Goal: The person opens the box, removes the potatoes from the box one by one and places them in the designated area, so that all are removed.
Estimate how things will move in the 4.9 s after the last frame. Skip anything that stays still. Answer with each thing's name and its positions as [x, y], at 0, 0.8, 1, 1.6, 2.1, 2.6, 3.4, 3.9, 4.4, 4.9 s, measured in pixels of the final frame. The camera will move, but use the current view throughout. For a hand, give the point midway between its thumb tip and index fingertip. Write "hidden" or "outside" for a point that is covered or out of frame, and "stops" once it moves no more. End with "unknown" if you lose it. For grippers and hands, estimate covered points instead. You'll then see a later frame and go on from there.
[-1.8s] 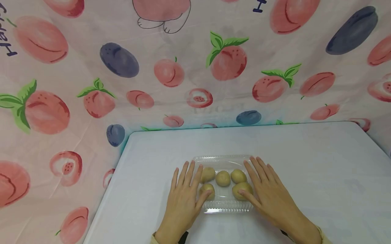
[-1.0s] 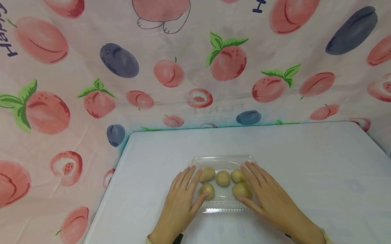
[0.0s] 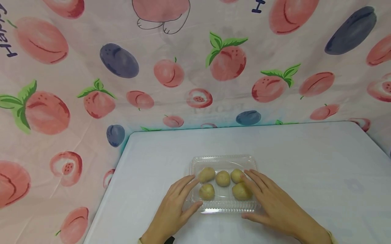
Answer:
left hand: [202, 190] [203, 202] [203, 202] [202, 201] [202, 201] [201, 201] [197, 199] [195, 199] [195, 195] [194, 191]

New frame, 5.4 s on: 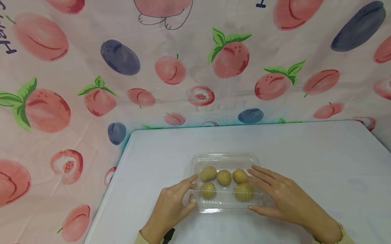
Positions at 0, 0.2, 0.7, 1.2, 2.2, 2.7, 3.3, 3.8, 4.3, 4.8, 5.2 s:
left hand: [195, 186] [196, 186] [197, 186] [198, 185] [198, 177] [196, 169] [193, 164] [192, 162] [189, 158] [188, 156] [189, 154]
right hand: [247, 192] [248, 191] [250, 188] [251, 186] [256, 175] [258, 168] [261, 161] [264, 156] [265, 153] stops

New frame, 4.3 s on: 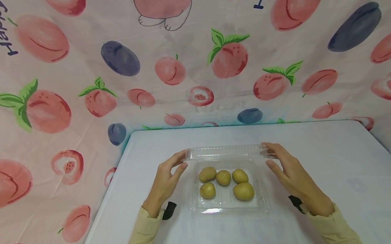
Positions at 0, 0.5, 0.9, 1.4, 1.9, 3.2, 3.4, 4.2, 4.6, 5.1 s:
clear plastic clamshell box: [226, 178] [226, 177] [226, 175] [226, 170] stops
left hand: [189, 157] [188, 155] [189, 154] [190, 151] [193, 151] [194, 157] [194, 157] [194, 162] [194, 165] [195, 167]
right hand: [264, 152] [264, 151] [262, 152] [258, 150] [256, 150] [252, 155] [252, 156] [245, 162] [243, 166] [240, 168]

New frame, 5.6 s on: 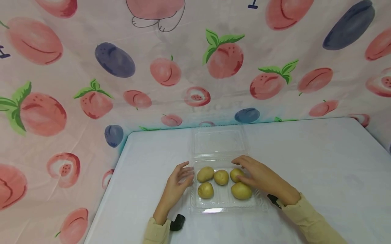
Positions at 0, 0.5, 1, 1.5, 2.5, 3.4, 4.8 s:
small yellow potato: [238, 176] [238, 176] [237, 175] [237, 175] [236, 175] [241, 166] [256, 155]
right hand: [235, 170] [234, 172] [234, 174] [233, 174] [231, 175] [238, 169] [252, 156]

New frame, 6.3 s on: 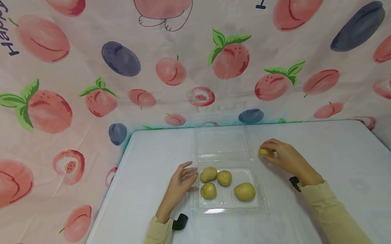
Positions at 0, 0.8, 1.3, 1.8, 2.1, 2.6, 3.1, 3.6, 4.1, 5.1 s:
right hand: [263, 153] [264, 152] [264, 151] [264, 150] [264, 150] [261, 151] [257, 154] [254, 158] [252, 164] [245, 177]

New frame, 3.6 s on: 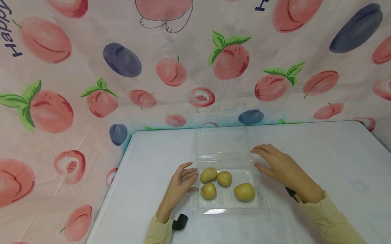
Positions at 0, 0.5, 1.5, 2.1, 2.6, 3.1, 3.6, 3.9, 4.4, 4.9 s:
right hand: [254, 159] [251, 164] [245, 177] [241, 185] [240, 190] [241, 193] [240, 194] [240, 195] [240, 193] [243, 187]

